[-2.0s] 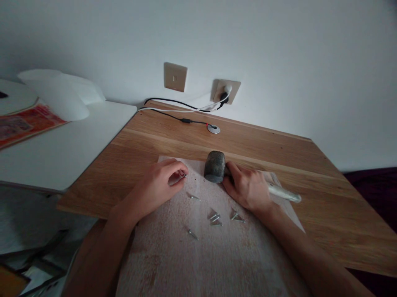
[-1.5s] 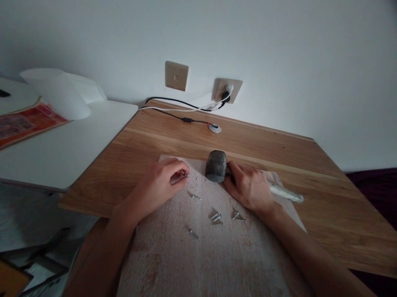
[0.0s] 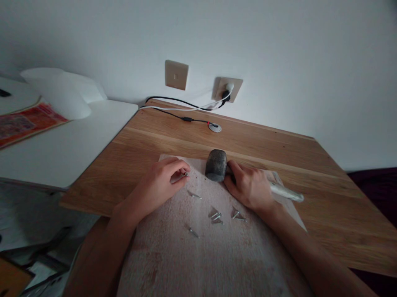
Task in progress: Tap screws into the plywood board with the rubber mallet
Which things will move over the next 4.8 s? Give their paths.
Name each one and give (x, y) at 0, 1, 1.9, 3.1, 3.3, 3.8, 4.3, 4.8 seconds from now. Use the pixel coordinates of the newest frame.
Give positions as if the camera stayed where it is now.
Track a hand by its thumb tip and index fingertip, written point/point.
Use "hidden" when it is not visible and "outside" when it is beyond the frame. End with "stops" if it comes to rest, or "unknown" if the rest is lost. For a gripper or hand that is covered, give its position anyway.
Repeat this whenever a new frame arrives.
left hand: (184, 175)/(189, 176) (184, 176)/(189, 174) (181, 176)/(184, 178) stops

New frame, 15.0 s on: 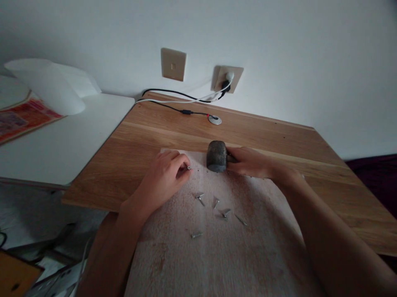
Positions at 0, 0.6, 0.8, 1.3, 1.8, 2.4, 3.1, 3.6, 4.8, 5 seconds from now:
black rubber mallet with pale handle: (219, 157) (221, 156) (221, 155) (220, 155) (220, 155) (223, 154) (222, 154) (219, 153) (211, 149) (209, 147)
right hand: (223, 166)/(222, 161) (226, 164)/(227, 162) (225, 164)/(225, 162) (224, 164)/(224, 161) (224, 166)/(224, 161) (226, 166)/(226, 157) (225, 169)/(226, 158) (222, 168)/(226, 158) (216, 161)/(220, 156) (211, 164)/(219, 163)

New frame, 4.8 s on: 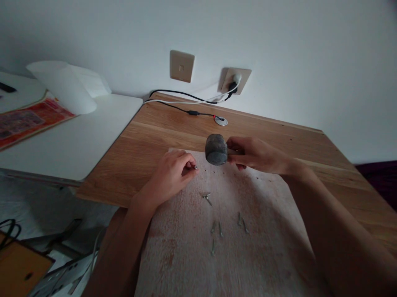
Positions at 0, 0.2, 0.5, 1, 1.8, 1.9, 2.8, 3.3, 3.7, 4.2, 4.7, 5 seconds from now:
black rubber mallet with pale handle: (219, 149) (218, 147) (213, 155) (212, 156) (216, 152) (214, 152) (215, 157) stops
right hand: (224, 161)/(228, 156) (221, 163)/(227, 163) (215, 171)/(225, 171) (214, 168)/(219, 170) (218, 164)/(229, 170) (218, 166)/(228, 171) (220, 167)/(227, 172) (220, 170)/(224, 173) stops

